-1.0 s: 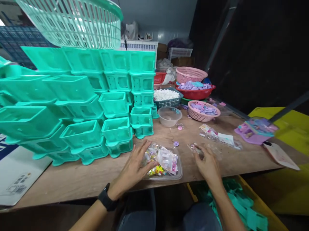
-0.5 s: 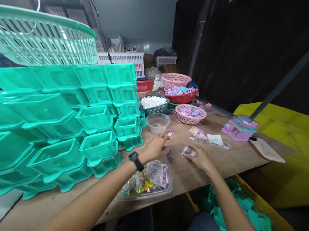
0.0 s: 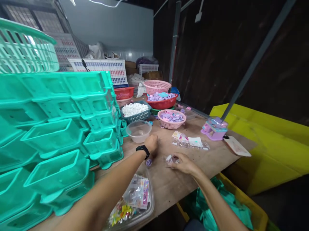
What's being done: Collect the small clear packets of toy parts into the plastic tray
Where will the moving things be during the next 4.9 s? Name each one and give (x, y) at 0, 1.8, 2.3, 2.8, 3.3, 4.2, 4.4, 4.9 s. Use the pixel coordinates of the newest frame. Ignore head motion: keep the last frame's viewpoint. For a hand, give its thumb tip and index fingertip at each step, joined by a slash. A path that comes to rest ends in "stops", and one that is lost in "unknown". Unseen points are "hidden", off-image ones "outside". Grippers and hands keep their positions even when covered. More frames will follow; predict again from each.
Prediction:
small clear packet of toy parts: (171, 160) hidden (142, 177) hidden hidden hidden hidden hidden
small clear packet of toy parts: (180, 144) (172, 143) (117, 186) hidden hidden hidden hidden hidden
left hand: (159, 143)/(158, 144) (174, 150)/(173, 143) (116, 188)/(117, 172) (127, 226)/(123, 184) (129, 225)/(128, 183) outside/(133, 176) outside/(133, 176) outside/(132, 174)

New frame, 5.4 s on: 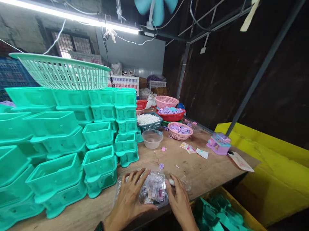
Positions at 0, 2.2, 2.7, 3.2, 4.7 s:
clear plastic tray: (147, 191) (175, 204) (183, 210) outside hidden
right hand: (167, 183)/(168, 176) (219, 219)/(216, 224) outside outside unknown

